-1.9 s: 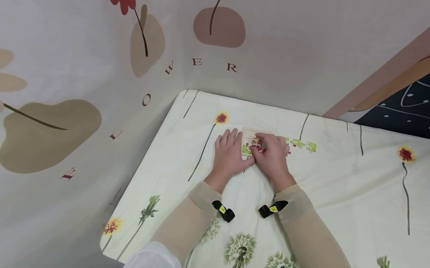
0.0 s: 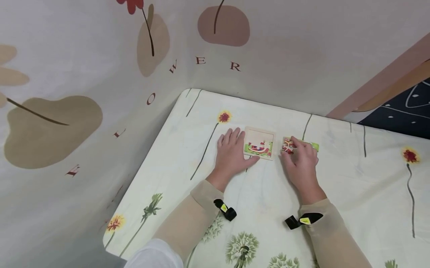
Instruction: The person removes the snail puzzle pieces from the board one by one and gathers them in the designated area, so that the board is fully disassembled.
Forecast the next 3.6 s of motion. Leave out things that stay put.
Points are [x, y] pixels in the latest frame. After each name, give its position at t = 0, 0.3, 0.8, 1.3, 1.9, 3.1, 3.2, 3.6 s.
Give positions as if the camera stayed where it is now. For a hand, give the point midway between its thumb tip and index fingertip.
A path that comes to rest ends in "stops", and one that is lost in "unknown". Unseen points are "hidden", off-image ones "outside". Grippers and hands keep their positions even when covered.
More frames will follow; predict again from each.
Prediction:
red patterned snail-shell puzzle piece: [288, 146] [292, 148] [300, 151] [300, 152] [300, 152] [300, 152] [300, 152] hidden
right hand: [282, 145] [287, 147] [294, 151] [295, 152] [297, 151] [293, 149] [291, 148] unknown

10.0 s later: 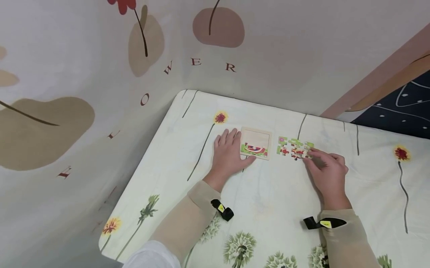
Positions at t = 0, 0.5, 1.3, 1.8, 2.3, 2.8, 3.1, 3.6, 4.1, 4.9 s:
right hand: [302, 156] [305, 157] [307, 156] [290, 153] [266, 153] [250, 149] [244, 147] stops

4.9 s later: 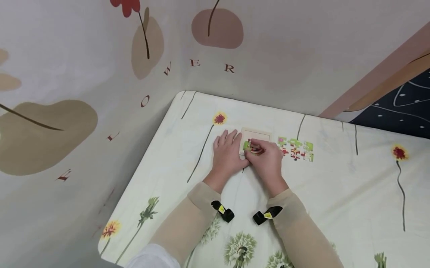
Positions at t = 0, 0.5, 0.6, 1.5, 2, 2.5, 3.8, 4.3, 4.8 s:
green corner puzzle piece: [248, 146] [260, 147] [263, 148] [280, 159] stops
right hand: [243, 146] [257, 148] [259, 149] [277, 161] [277, 162] [276, 163] [268, 155] [254, 153] [251, 151]

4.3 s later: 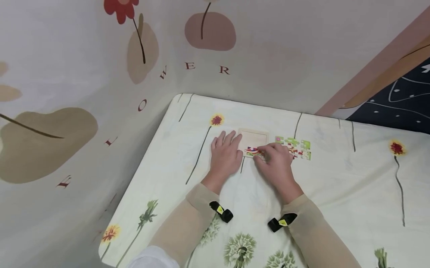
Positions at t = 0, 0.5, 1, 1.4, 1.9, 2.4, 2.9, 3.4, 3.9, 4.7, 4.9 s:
red-striped snail-body puzzle piece: [251, 151] [250, 151] [251, 151] [251, 151] [251, 152] [250, 151] [248, 152] [265, 154] [292, 157] [293, 163] [293, 162]
right hand: [251, 153] [248, 151] [248, 151] [248, 151] [248, 152] [246, 152] [245, 153] [266, 155] [291, 158] [293, 163] [294, 163]

